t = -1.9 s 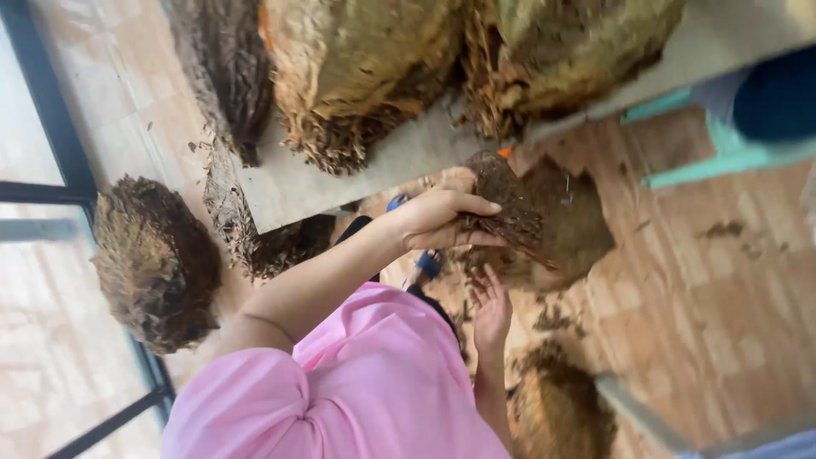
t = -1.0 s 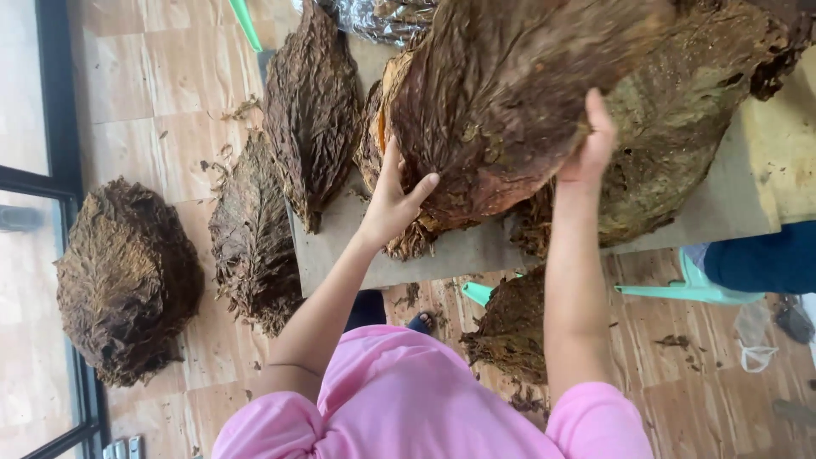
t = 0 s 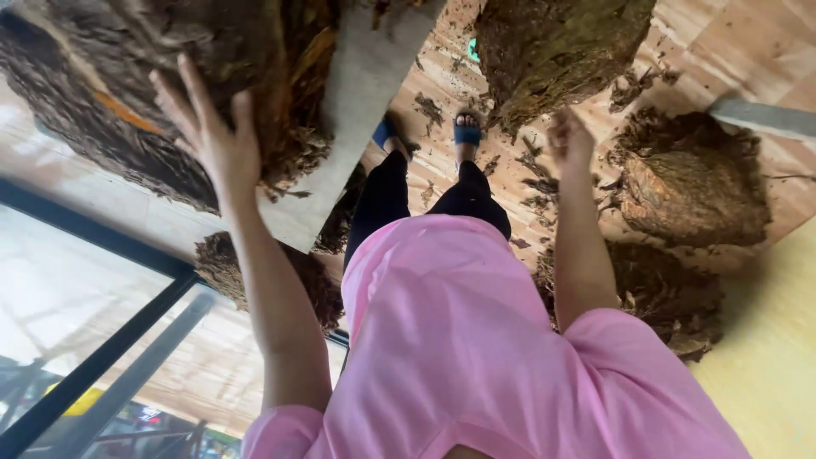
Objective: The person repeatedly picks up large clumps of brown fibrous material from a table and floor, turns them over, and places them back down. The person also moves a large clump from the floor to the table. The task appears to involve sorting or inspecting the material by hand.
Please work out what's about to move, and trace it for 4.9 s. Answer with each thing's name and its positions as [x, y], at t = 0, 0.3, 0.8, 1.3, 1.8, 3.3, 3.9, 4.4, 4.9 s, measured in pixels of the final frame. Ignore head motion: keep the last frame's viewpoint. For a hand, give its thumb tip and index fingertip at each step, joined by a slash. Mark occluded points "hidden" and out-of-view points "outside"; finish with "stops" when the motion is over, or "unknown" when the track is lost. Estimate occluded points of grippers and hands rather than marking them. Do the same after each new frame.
olive and tan torn tobacco leaf: [561, 45] [561, 45] [573, 45] [584, 76] [553, 69] outside outside outside outside
left hand: [244, 90]/[182, 61] [292, 204]/[270, 180] [421, 198]/[416, 178] [512, 144]/[482, 112] [505, 165]/[454, 125] [204, 191]/[56, 140] [178, 122]/[87, 102] [127, 93]/[8, 73] [190, 63]/[155, 32]
right hand: [565, 108]/[559, 106] [475, 130]/[484, 128] [473, 122]/[473, 126] [505, 184]/[498, 188] [576, 92]/[559, 100] unknown

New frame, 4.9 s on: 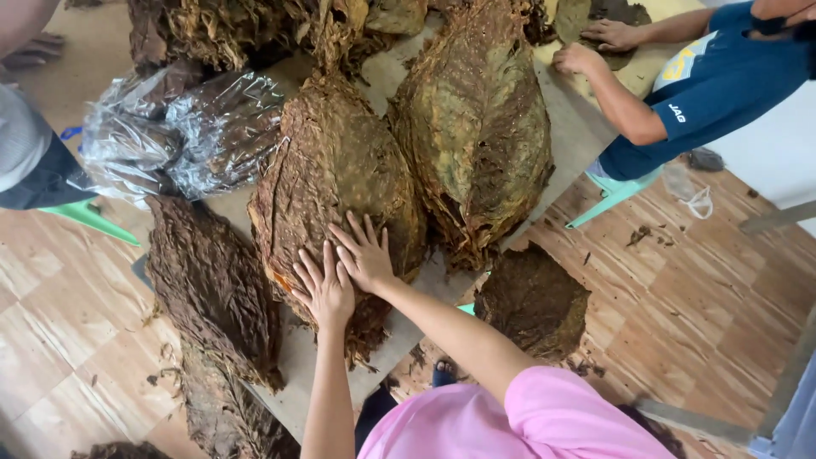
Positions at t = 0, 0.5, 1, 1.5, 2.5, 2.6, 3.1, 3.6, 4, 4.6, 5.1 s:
reddish brown tobacco leaf: [533, 303] [533, 303] [533, 303] [533, 303] [533, 303] [533, 303] [533, 303] [536, 323] [540, 308] [542, 321] [505, 338]
left hand: [341, 262]/[326, 241] [343, 262]/[328, 241] [337, 262]/[320, 240] [377, 276]/[346, 246] [376, 284]/[344, 248] [376, 284]/[343, 249] [360, 272]/[330, 241] [354, 277]/[331, 247] [360, 286]/[336, 251] [430, 314]/[421, 288] [515, 376]/[501, 357]
right hand: [337, 247]/[327, 223] [338, 249]/[329, 226] [343, 266]/[337, 239] [401, 341]/[407, 309] [417, 360]/[404, 318] [417, 360]/[404, 319] [471, 386]/[472, 390] [492, 347]/[493, 347] [511, 340]/[502, 346] [516, 375]/[509, 382] [548, 387]/[498, 379]

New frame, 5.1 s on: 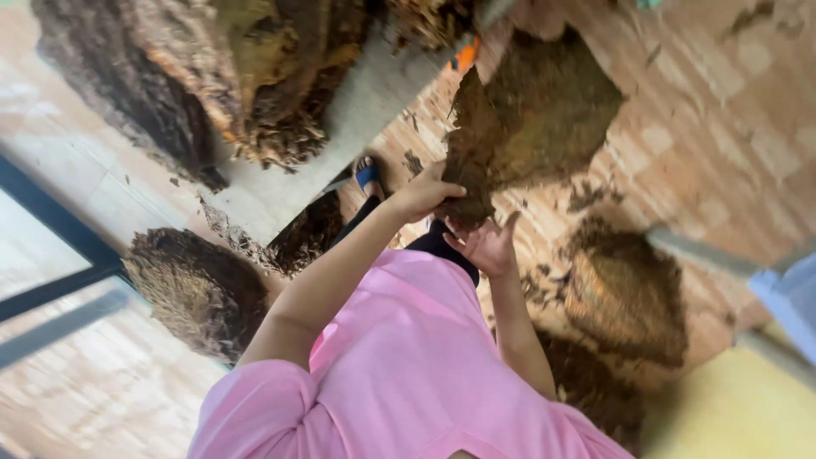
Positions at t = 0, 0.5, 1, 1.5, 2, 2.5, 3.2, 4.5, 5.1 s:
reddish brown tobacco leaf: [474, 147] [387, 63] outside outside outside stops
golden speckled tobacco leaf: [555, 108] [555, 108] [555, 108] [555, 108] [555, 108] [555, 108] [555, 108] [532, 141] [555, 123]
left hand: [479, 191]/[472, 170] [295, 154]/[293, 119] [188, 109]/[124, 70] [202, 85]/[119, 48] [280, 28]/outside [281, 14]/outside [283, 46]/outside [248, 14]/outside [269, 23]/outside
right hand: [518, 205]/[464, 194] [443, 5]/outside outside outside outside outside [275, 67]/[262, 26] [462, 190]/[468, 175] [496, 155]/[492, 170]

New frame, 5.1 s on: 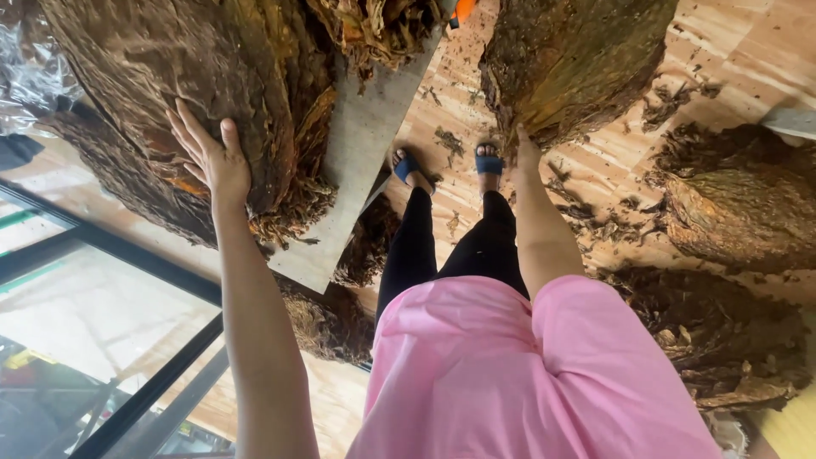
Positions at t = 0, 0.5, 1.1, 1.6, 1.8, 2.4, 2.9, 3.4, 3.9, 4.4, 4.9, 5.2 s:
golden speckled tobacco leaf: [576, 64] [581, 66] [552, 122] [528, 132] outside outside outside [355, 8] stops
rusty brown tobacco leaf with holes: hidden hidden [524, 53] [524, 53] [524, 53] [524, 53] [524, 53] [524, 53] [548, 78] [560, 63] [526, 153] [503, 188]
left hand: [227, 116]/[176, 103] [422, 174]/[408, 151] [512, 204]/[485, 185] [411, 198]/[389, 163] [287, 136]/[251, 71] outside outside [304, 94]/[289, 53] [384, 184]/[392, 164] [497, 159]/[492, 177] [492, 190]/[477, 174] [450, 205]/[404, 187]
right hand: [517, 123]/[519, 137] [547, 167]/[549, 169] [601, 177]/[567, 183] outside outside outside outside [589, 27]/[605, 23] [496, 153]/[507, 153] [508, 161]/[517, 162] [579, 160]/[559, 165] [555, 99]/[619, 66]

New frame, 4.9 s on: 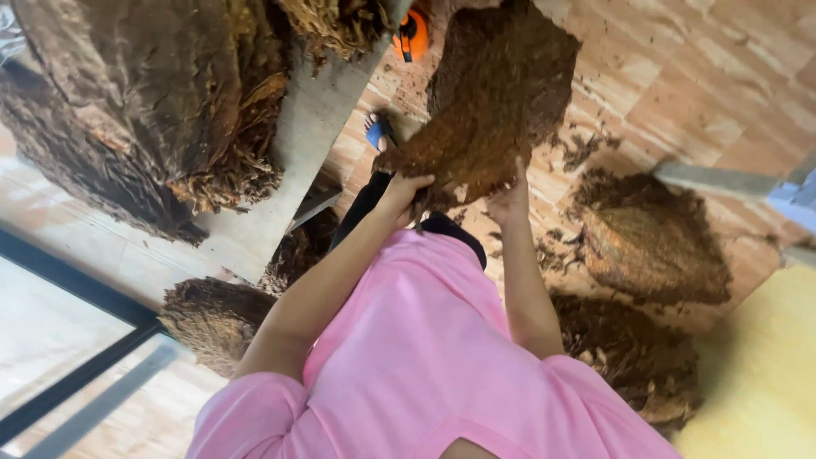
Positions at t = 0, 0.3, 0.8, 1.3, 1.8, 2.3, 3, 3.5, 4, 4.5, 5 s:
rusty brown tobacco leaf with holes: [472, 134] [451, 155] outside outside [64, 16] [139, 36] stops
broad chocolate brown tobacco leaf: [542, 64] [542, 64] [542, 64] [542, 64] [542, 64] [542, 64] [542, 64] [542, 64] [523, 79] [516, 54] [480, 97]
left hand: [441, 171]/[428, 159] [400, 172]/[358, 160] outside [116, 140]/[42, 116] [146, 151]/[78, 129] [120, 54]/[98, 25] [122, 51]/[103, 27] [125, 53]/[96, 28] [139, 49]/[114, 28] [132, 28]/outside [453, 158]/[404, 114]
right hand: [517, 154]/[500, 163] [498, 91]/[549, 73] outside outside outside [111, 30]/outside [261, 137]/[247, 107] [460, 173]/[462, 165] [461, 135]/[465, 146] [485, 153]/[499, 150] [486, 179]/[472, 196]

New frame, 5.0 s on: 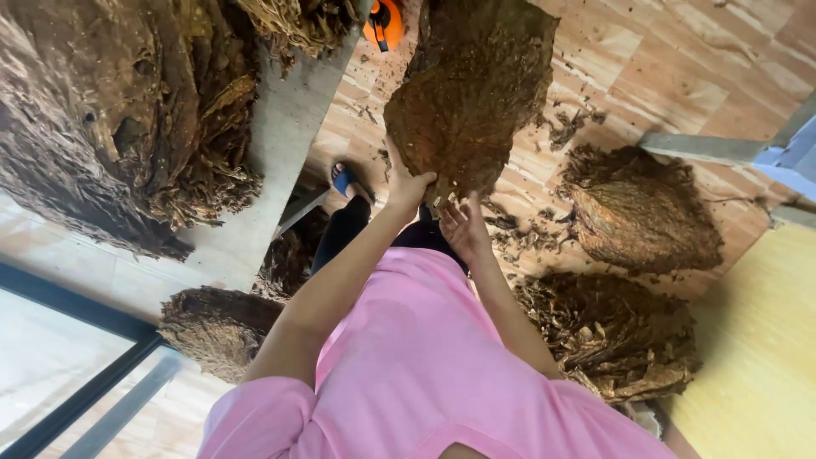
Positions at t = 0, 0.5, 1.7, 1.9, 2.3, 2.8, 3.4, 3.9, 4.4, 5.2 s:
broad chocolate brown tobacco leaf: [459, 115] [454, 138] outside outside outside [20, 24] [94, 53] stops
dull brown tobacco leaf: hidden [473, 59] [473, 59] [473, 59] [473, 59] [473, 59] [473, 59] [473, 59] [479, 115] [489, 70]
left hand: [437, 173]/[384, 132] [418, 180]/[400, 163] outside outside [48, 169]/outside [88, 180]/[41, 160] [144, 106]/[100, 81] [147, 105]/[104, 86] [137, 102]/[93, 84] [151, 98]/[104, 79]
right hand: [473, 189]/[460, 205] [540, 106]/[548, 104] unknown

